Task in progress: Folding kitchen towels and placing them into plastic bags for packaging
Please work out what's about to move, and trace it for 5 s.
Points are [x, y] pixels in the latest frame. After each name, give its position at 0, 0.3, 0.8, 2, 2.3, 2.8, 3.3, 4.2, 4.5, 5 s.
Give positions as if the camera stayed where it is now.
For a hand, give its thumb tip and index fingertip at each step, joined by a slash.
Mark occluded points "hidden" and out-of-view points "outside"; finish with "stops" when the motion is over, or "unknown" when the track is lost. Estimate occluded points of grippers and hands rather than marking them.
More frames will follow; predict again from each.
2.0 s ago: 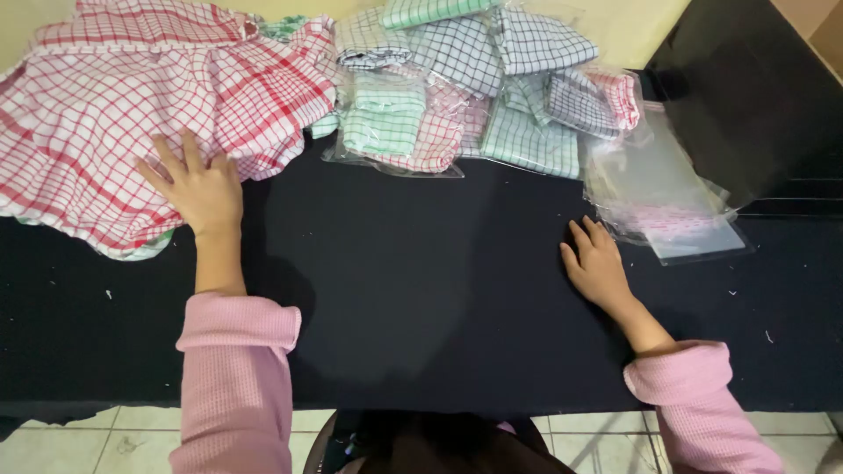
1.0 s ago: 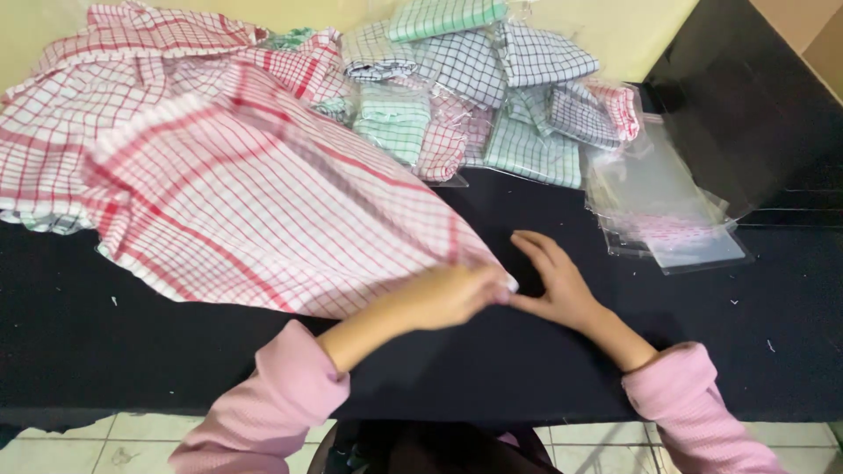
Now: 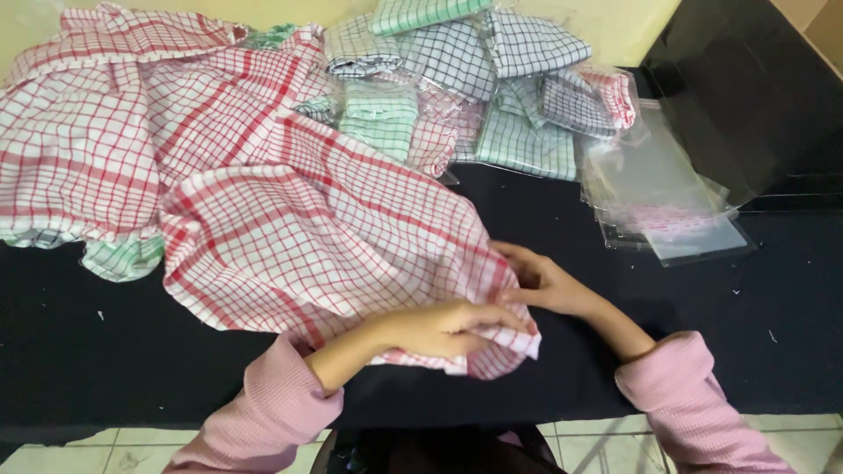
red and white checked towel: [342, 250] [400, 264] [429, 289] [447, 259] [445, 219] [448, 222] [451, 229] [453, 295] [455, 291] [446, 259]
left hand: [492, 343]/[535, 328] [431, 268]/[442, 238] [351, 282]/[341, 258] [355, 162]/[341, 171] [331, 146]/[309, 108] [361, 272]/[343, 250] [282, 217]/[298, 245] [306, 209]/[288, 206] [340, 188]/[320, 181] [286, 106]/[277, 105]
right hand: [498, 297]/[486, 243] [582, 248]/[576, 236] [551, 249]/[546, 233] [629, 188]/[638, 196] [581, 158]/[593, 128] [530, 288]/[552, 222] [593, 271]/[582, 243] [605, 220]/[609, 220] [552, 197]/[569, 175] [614, 115]/[617, 111]

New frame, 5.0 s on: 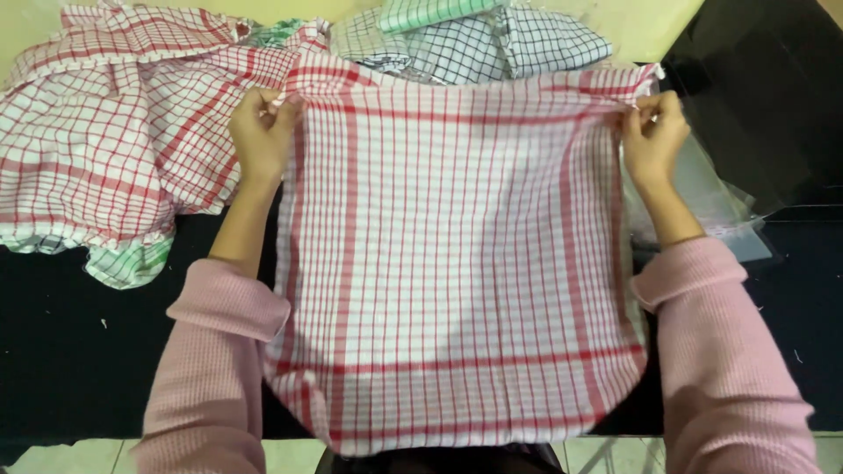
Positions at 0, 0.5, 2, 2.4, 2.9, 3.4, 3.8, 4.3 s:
red and white checked towel: [458, 257] [455, 244] [451, 275] [456, 262] [453, 249] stops
left hand: [296, 98]/[286, 97] [364, 221]/[365, 200] [264, 429]/[259, 422] [267, 288]/[262, 285] [297, 248]/[294, 244] [304, 248]/[298, 238] [304, 246]/[296, 244] [305, 237]/[285, 228]
right hand: [637, 108]/[641, 104] [576, 219]/[585, 197] [656, 369]/[652, 373] [663, 295]/[651, 282] [580, 230]/[621, 203] [635, 148]/[635, 143] [588, 271]/[593, 250] [610, 227]/[616, 222]

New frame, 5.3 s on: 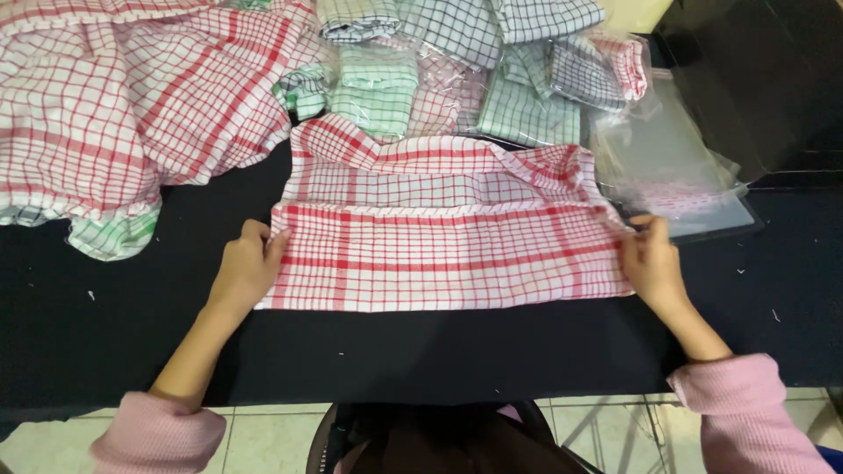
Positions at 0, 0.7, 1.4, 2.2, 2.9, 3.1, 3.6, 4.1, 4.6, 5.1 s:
red and white checked towel: [444, 224] [445, 231] [447, 224] [457, 230] [448, 248] [448, 249] [451, 253] [454, 251] [448, 252] [456, 248]
left hand: [291, 234]/[273, 239] [440, 306]/[452, 284] [348, 268]/[347, 226] [408, 169]/[399, 162] [272, 272]/[283, 271] [280, 291]/[281, 284] [279, 325]/[281, 314] [451, 253]/[457, 219] [326, 223]/[322, 194] [304, 224]/[293, 200]
right hand: [625, 240]/[633, 225] [465, 294]/[451, 275] [562, 231]/[565, 206] [566, 165]/[560, 162] [635, 269]/[606, 249] [647, 283]/[613, 256] [647, 312]/[616, 274] [469, 242]/[463, 209] [576, 212]/[575, 191] [604, 218]/[625, 196]

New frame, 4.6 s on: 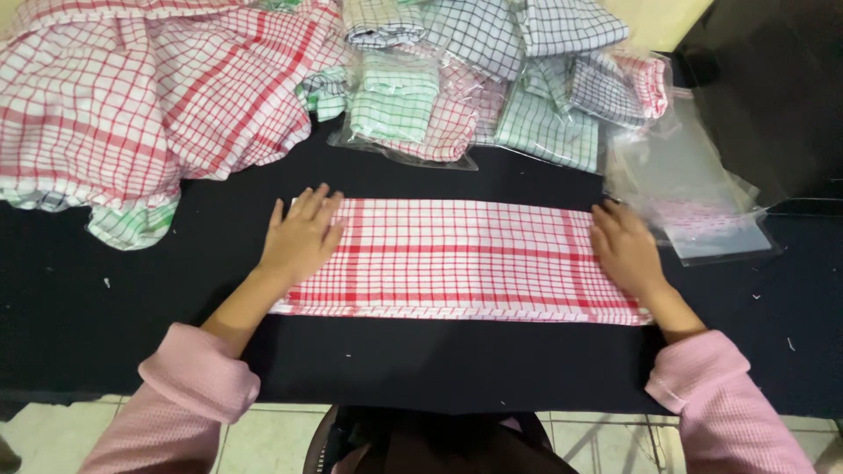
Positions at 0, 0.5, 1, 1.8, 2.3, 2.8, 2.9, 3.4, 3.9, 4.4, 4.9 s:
red and white checked towel: [461, 261] [471, 258] [465, 252] [465, 261] [477, 267] [522, 266] stops
left hand: [341, 226]/[339, 196] [321, 226]/[311, 201] [308, 236]/[307, 202] [298, 275]/[298, 217] [333, 257]/[333, 177] [442, 222]/[453, 183] [423, 237]/[434, 201] [449, 289]/[454, 237] [457, 295]/[460, 243] [458, 310]/[450, 243] [449, 290]/[422, 232]
right hand: [592, 228]/[592, 207] [622, 236]/[643, 215] [636, 233]/[660, 219] [625, 282]/[649, 273] [470, 203]/[457, 189] [494, 200]/[447, 202] [507, 199]/[451, 204] [491, 237]/[499, 210] [497, 262]/[514, 214] [448, 246]/[457, 214] [475, 238]/[482, 193]

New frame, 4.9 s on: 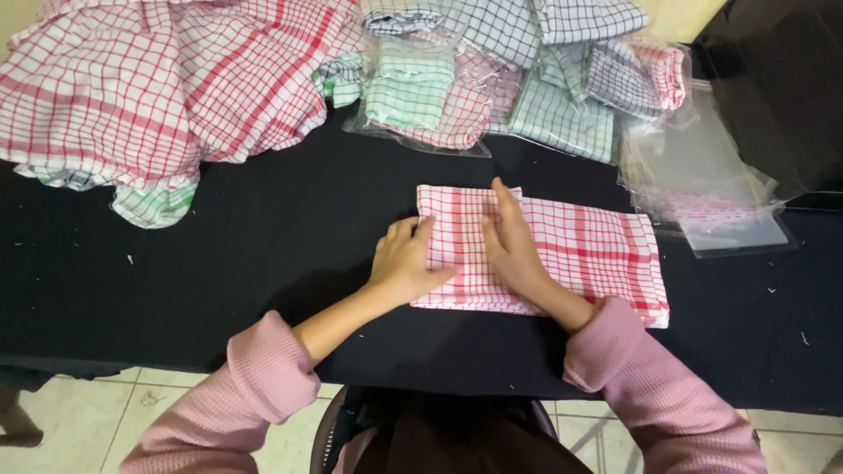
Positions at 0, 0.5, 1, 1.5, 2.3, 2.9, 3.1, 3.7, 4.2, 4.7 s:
red and white checked towel: [537, 257] [552, 251] [582, 250] [582, 253] [580, 253] [579, 257] [581, 257] [525, 256] [545, 247] [552, 249]
left hand: [459, 275]/[433, 219] [461, 233]/[457, 180] [573, 239]/[578, 195] [542, 266]/[540, 217] [539, 287]/[534, 231] [528, 259]/[512, 215] [521, 257]/[518, 217] [475, 256]/[472, 208] [515, 235]/[518, 196] [554, 259]/[538, 217]
right hand: [486, 224]/[495, 180] [516, 201]/[508, 184] [573, 195]/[530, 192] [588, 185]/[541, 198] [523, 225]/[524, 199] [532, 221]/[551, 192] [537, 212]/[545, 176] [515, 205]/[493, 192] [531, 190]/[501, 186] [583, 209]/[576, 197]

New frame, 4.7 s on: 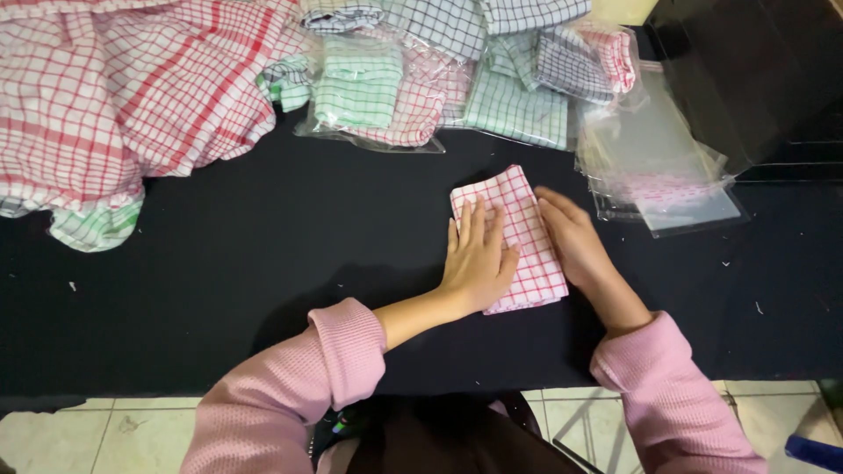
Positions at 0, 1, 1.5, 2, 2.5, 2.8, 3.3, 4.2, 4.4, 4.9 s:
red and white checked towel: [511, 242] [491, 247] [447, 251] stops
clear plastic bag: hidden hidden hidden [642, 147] [647, 153] [523, 198] [446, 198] [414, 205] [424, 177] [423, 185]
left hand: [518, 251]/[501, 210] [478, 245]/[466, 195] [451, 330]/[473, 291] [454, 305]/[473, 279] [466, 280]/[478, 269] [443, 238]/[454, 227] [431, 220]/[435, 216] [413, 206]/[413, 193] [419, 217]/[395, 155] [427, 220]/[430, 256]
right hand: [543, 199]/[538, 188] [515, 238]/[507, 206] [465, 231]/[443, 208] [628, 175]/[638, 172] [632, 164]/[636, 177] [558, 156]/[544, 173] [506, 190]/[500, 173] [468, 218]/[460, 203] [513, 174]/[496, 168] [492, 195]/[473, 195]

